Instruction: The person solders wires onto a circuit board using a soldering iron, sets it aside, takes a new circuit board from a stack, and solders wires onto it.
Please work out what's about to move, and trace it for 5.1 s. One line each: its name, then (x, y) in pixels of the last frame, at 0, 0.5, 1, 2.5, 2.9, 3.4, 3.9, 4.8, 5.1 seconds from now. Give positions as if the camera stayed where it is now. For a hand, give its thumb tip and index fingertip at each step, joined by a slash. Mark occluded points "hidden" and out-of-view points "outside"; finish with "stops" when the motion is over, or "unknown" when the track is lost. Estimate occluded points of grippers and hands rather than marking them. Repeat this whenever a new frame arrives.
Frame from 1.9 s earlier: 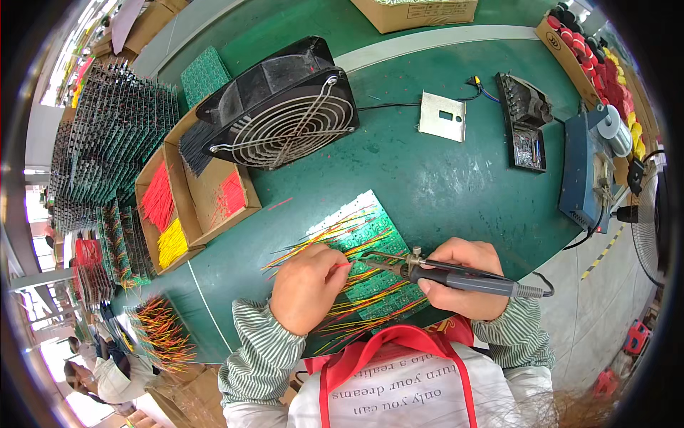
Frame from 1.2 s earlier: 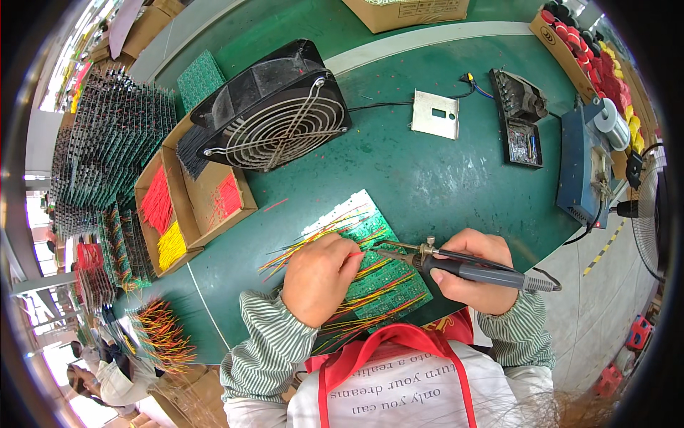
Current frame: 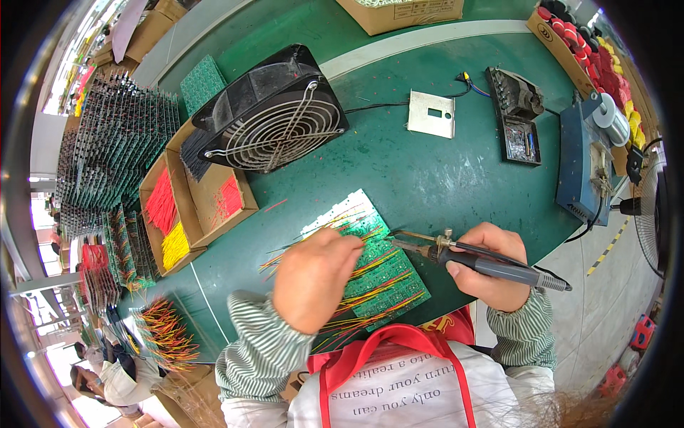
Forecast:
soldering iron: (483, 264) (480, 261) (484, 279) (469, 275) (466, 267) (465, 267) (467, 268) (461, 300) (454, 300)
small bunch of short red wires: hidden hidden hidden (227, 199) (229, 188) (216, 178) (215, 172) (353, 278) (352, 279)
left hand: (352, 251)/(350, 244) (369, 244)/(363, 240) (342, 256)/(339, 254) (221, 190)/(217, 184) (228, 187)/(224, 184) (222, 178)/(222, 175) (220, 174)/(221, 172) (350, 286)/(345, 281) (349, 288)/(344, 283)
right hand: (451, 267)/(462, 252) (447, 264)/(457, 248) (454, 281)/(465, 264) (438, 280)/(450, 265) (437, 271)/(450, 257) (437, 271)/(447, 256) (439, 269)/(449, 256) (436, 308)/(445, 294) (427, 306)/(436, 292)

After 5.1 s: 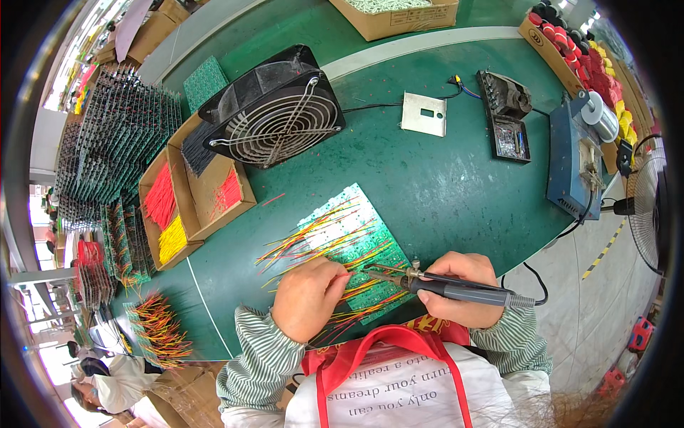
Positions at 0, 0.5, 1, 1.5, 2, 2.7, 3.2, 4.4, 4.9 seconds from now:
soldering iron: (449, 289) (456, 286) (468, 282) (474, 280) (484, 276) (487, 289) (444, 318) (455, 310) (469, 309)
small bunch of short red wires: (348, 272) (350, 274) (365, 263) (367, 262) (384, 253) (370, 253) (350, 300) (366, 291) (356, 289)
left hand: (346, 280)/(341, 275) (346, 279)/(341, 277) (365, 268)/(359, 266) (364, 269)/(358, 267) (380, 259)/(374, 256) (365, 260)/(360, 255) (348, 308)/(343, 305) (366, 297)/(359, 295) (357, 299)/(353, 295)
right hand: (423, 295)/(432, 281) (429, 293)/(438, 278) (441, 286)/(452, 274) (446, 283)/(457, 271) (457, 279)/(468, 265) (462, 293)/(474, 279) (419, 326)/(425, 314) (433, 316)/(440, 303) (443, 315)/(453, 301)

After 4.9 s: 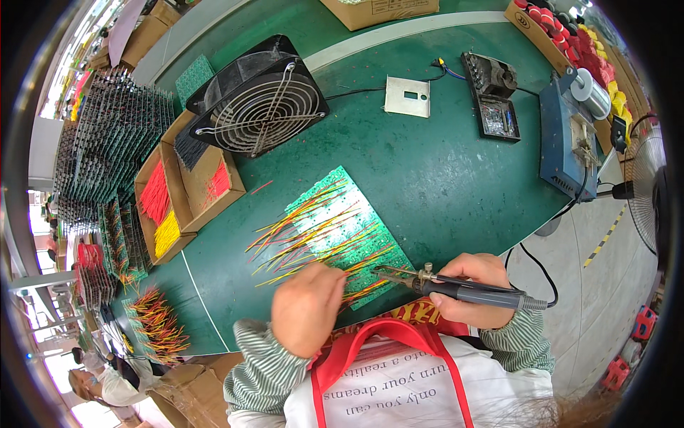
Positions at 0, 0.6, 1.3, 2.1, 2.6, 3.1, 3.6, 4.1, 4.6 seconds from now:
soldering iron: (462, 291) (469, 286) (488, 280) (492, 281) (451, 308) (424, 311) (430, 301) (450, 278) (448, 266)
green circuit board with soldered wires: (347, 236) (347, 236) (347, 236) (347, 236) (329, 220) stops
small bunch of short red wires: (346, 274) (371, 269) (386, 259) (385, 257) (336, 294) (332, 292) (332, 290) hidden hidden
few short red wires: hidden hidden hidden hidden hidden hidden hidden (219, 182) (218, 164)
left hand: (347, 283)/(343, 280) (367, 273)/(362, 271) (383, 264)/(378, 261) (381, 261)/(375, 260) (328, 297)/(323, 293) (327, 296)/(323, 292) (327, 295)/(322, 291) (212, 175)/(207, 171) (216, 169)/(213, 166)
right hand: (435, 297)/(444, 283) (442, 292)/(452, 276) (462, 284)/(474, 270) (466, 284)/(476, 271) (427, 312)/(435, 300) (398, 315)/(404, 305) (405, 308)/(412, 294) (425, 286)/(436, 270) (425, 274)/(435, 257)

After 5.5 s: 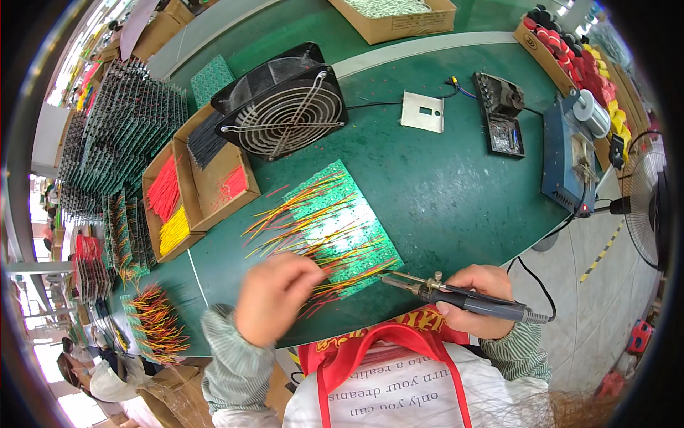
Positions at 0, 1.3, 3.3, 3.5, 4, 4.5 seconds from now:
soldering iron: (466, 302) (467, 303) (481, 249) (474, 245) (457, 234) (446, 226)
green circuit board with soldered wires: (341, 227) (341, 227) (341, 227) (339, 229) (259, 277) (144, 333)
few short red wires: (324, 272) (359, 282) hidden hidden hidden hidden
left hand: (318, 276)/(314, 274) (356, 286)/(351, 284) (318, 205)/(311, 192) (299, 185)/(294, 177) (196, 284)/(190, 279) (142, 364)/(149, 365)
right hand: (441, 306)/(452, 291) (444, 308)/(454, 295) (458, 252)/(466, 240) (451, 244)/(458, 233) (441, 239)/(449, 228) (437, 230)/(443, 218)

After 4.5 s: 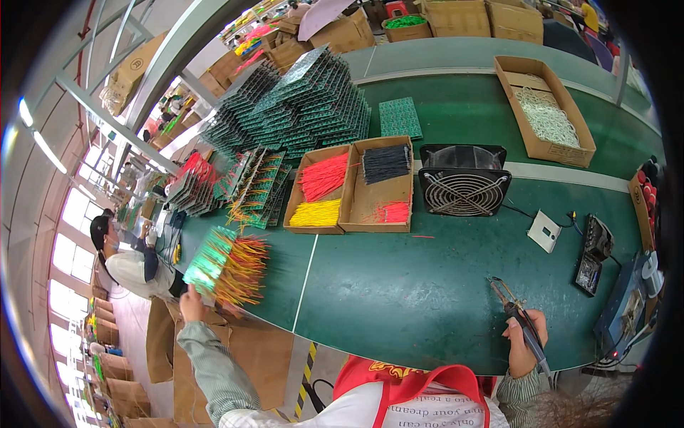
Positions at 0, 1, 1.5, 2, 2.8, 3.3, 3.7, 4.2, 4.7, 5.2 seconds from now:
green circuit board with soldered wires: (217, 264) (231, 259) stops
batch of unwired green circuit boards: (305, 77) (305, 77) (305, 77) (305, 77) (311, 76) (316, 71) (314, 73) (297, 169) (452, 298) (464, 311)
left hand: (195, 284)/(198, 288) (227, 260)/(219, 251) (303, 182)/(298, 173) (279, 84)/(269, 95) (299, 78)/(285, 96) (302, 70)/(297, 79) (295, 70)/(295, 78) (260, 201)/(271, 182) (420, 319)/(413, 303) (422, 320)/(422, 309)

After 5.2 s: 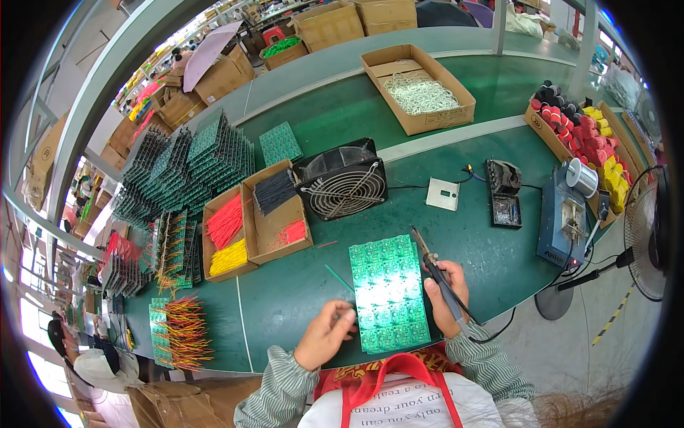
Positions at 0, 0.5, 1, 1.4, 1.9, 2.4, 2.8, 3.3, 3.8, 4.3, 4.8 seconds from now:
soldering iron: (440, 281) (427, 272) (437, 255) (440, 258) (430, 271) (437, 264) (430, 263) (431, 262) (442, 262) (452, 268) (456, 268)
batch of unwired green circuit boards: (389, 293) (385, 292) (398, 285) (400, 285) (386, 292) (391, 286) stops
thin green board strip: (340, 279) (294, 279) hidden hidden hidden hidden hidden hidden hidden hidden hidden
left hand: (353, 317)/(351, 308) (327, 306)/(328, 303) (230, 358)/(229, 348) (120, 390)/(117, 390) (348, 307)/(342, 284) (377, 295)/(356, 265) (237, 227)/(232, 222) (233, 219)/(227, 217) (227, 214)/(225, 213) (220, 210)/(221, 206) (257, 228)/(253, 229)
right hand: (428, 282)/(438, 266) (416, 277)/(426, 258) (430, 265)/(438, 249) (431, 265)/(438, 249) (414, 275)/(426, 257) (426, 264)/(434, 249) (418, 266)/(430, 250) (419, 268)/(431, 252) (432, 268)/(442, 248) (442, 271)/(452, 253) (447, 271)/(457, 253)

